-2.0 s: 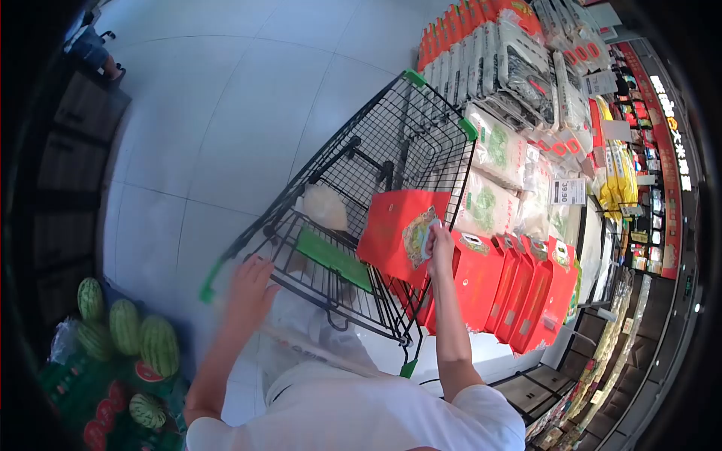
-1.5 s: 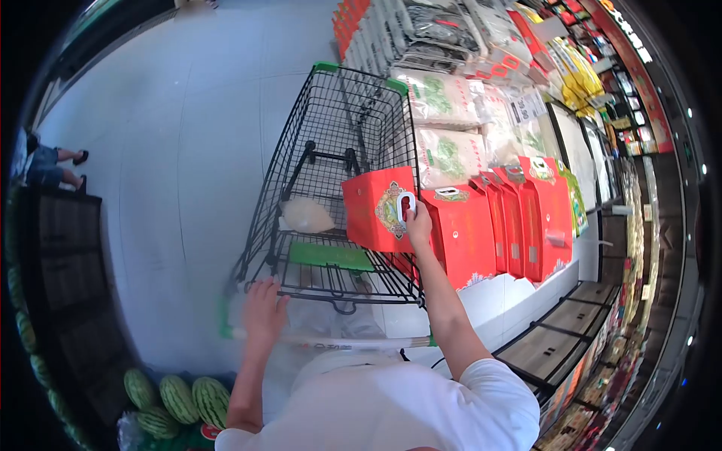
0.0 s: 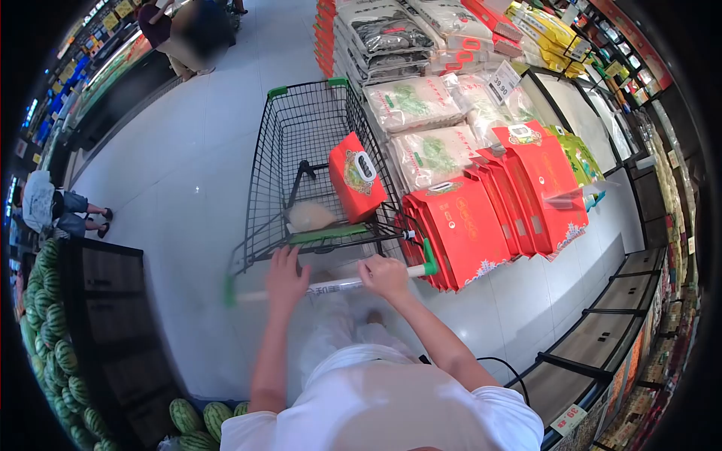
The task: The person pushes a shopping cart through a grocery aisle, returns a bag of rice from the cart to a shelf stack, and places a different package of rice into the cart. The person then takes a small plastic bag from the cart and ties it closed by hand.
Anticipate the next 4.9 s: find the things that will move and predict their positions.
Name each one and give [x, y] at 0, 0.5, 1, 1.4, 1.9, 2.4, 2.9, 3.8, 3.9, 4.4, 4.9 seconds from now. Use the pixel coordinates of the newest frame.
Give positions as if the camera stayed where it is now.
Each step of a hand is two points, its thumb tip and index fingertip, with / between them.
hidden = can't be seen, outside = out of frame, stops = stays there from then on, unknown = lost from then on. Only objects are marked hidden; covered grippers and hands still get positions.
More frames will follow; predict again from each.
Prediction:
black wire shopping cart with green trim: [316, 180] [279, 128] [254, 84] [246, 55] [251, 35] [264, 22] [271, 16] outside outside outside outside
left hand: [307, 267]/[295, 249] [283, 191]/[273, 180] [248, 127]/[244, 133] [226, 94]/[223, 101] [226, 66]/[222, 71] [234, 49]/[229, 55] [233, 38]/[228, 43] [238, 13]/[234, 17] [240, 10]/[236, 14] outside outside
right hand: [361, 263]/[370, 270] [336, 172]/[346, 181] [292, 113]/[300, 121] [264, 85]/[270, 91] [257, 61]/[262, 65] [260, 44]/[263, 48] [257, 35]/[261, 38] [251, 15]/[253, 18] [252, 12]/[254, 15] [258, 1]/[260, 3] outside

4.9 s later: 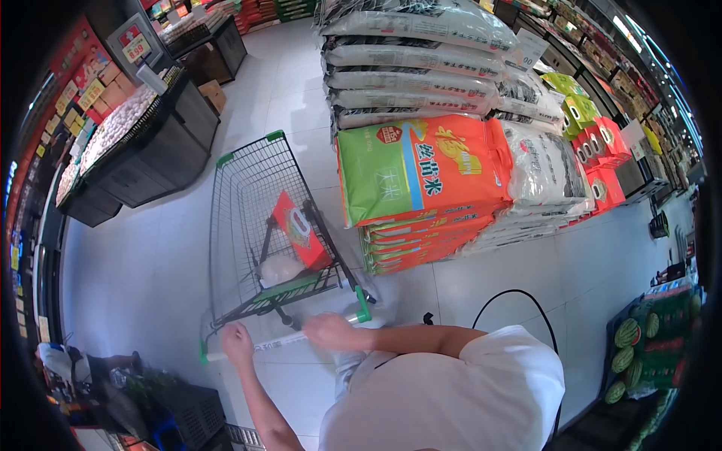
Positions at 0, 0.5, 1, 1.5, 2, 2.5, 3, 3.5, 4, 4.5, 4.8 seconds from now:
black wire shopping cart with green trim: [269, 235] [246, 169] [254, 103] [268, 68] [277, 52] [279, 36] [283, 26] [287, 18] [294, 11] [302, 8] [305, 6]
left hand: [238, 324]/[240, 333] [206, 230]/[205, 239] [212, 146]/[208, 154] [236, 94]/[232, 100] [254, 68]/[251, 73] [262, 49]/[259, 53] [266, 37]/[263, 40] [273, 26]/[271, 29] [279, 19]/[277, 21] [287, 13]/[285, 15] [291, 10]/[289, 12]
right hand: [310, 334]/[315, 333] [251, 248]/[257, 249] [239, 152]/[244, 155] [261, 96]/[264, 98] [275, 69]/[278, 72] [281, 49]/[285, 52] [282, 35]/[285, 38] [288, 25]/[290, 28] [292, 17]/[294, 19] [297, 12]/[299, 15] [300, 10]/[302, 13]

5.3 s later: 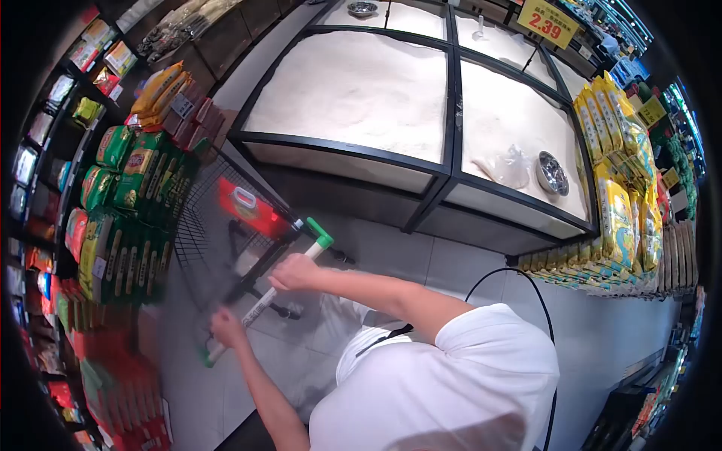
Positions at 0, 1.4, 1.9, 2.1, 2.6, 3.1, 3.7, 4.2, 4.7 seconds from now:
black wire shopping cart with green trim: [229, 237] [187, 110] [211, 70] [222, 59] [244, 33] [264, 16] [289, 0] outside outside
left hand: [218, 305]/[224, 315] [151, 151]/[150, 157] [170, 105]/[169, 110] [180, 90]/[179, 93] [211, 56]/[210, 59] [237, 31]/[235, 35] [259, 11]/[256, 14] [278, 2]/[276, 3] outside
right hand: [269, 278]/[285, 277] [166, 156]/[173, 160] [178, 114]/[183, 118] [187, 98]/[191, 102] [218, 59]/[221, 63] [246, 31]/[249, 36] [265, 10]/[268, 14] [281, 0]/[283, 3] outside

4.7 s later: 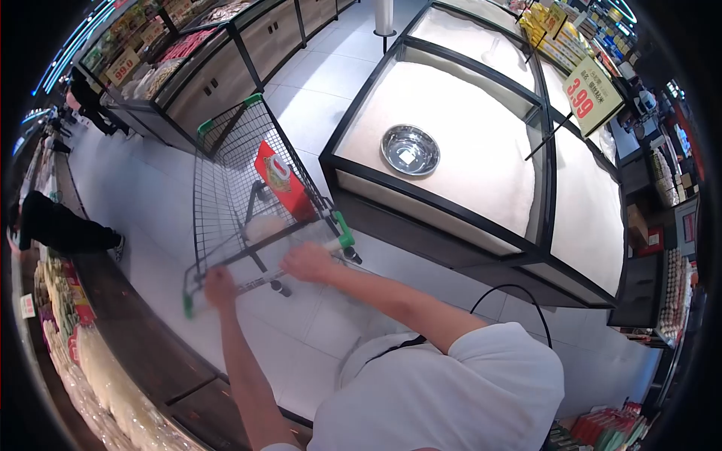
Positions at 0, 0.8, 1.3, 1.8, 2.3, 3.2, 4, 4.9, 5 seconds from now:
black wire shopping cart with green trim: [250, 194] [249, 116] [276, 84] [308, 65] [337, 57] [352, 53] [353, 49] stops
left hand: [220, 267]/[220, 273] [192, 150]/[189, 158] [221, 91]/[218, 98] [260, 58]/[256, 64] [298, 41]/[294, 46] [319, 35]/[315, 37] [340, 32]/[336, 33] [347, 33]/[344, 34] [346, 32]/[344, 33]
right hand: [283, 267]/[296, 265] [225, 150]/[235, 151] [244, 94]/[252, 100] [283, 59]/[289, 65] [318, 45]/[322, 50] [338, 38]/[339, 41] [364, 37]/[365, 42] [332, 73]/[333, 77] [331, 76]/[334, 80]

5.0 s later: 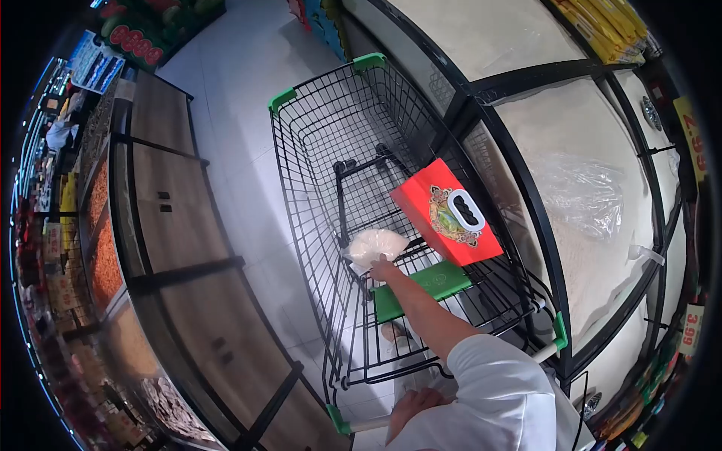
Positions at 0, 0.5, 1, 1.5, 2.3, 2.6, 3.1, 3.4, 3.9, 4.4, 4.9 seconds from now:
black wire shopping cart with green trim: [381, 220] [381, 219] [399, 242] [417, 252] stops
small clear plastic bag of rice: [377, 246] [374, 248] [338, 233] [324, 302] [520, 401] [553, 382] [555, 368] [547, 367] [535, 366] stops
left hand: [445, 403]/[437, 401] [440, 405]/[439, 400] [447, 406]/[439, 403] outside/[437, 424] outside/[572, 447] [586, 434]/[590, 425] [593, 424]/[602, 415] [591, 416]/[596, 412] [582, 411]/[585, 407] stops
right hand: [367, 276]/[372, 266] [375, 262]/[375, 255] [343, 254]/[350, 246] outside outside outside/[598, 449] [600, 433]/[605, 429] [595, 426]/[601, 418] [587, 415]/[589, 411] stops

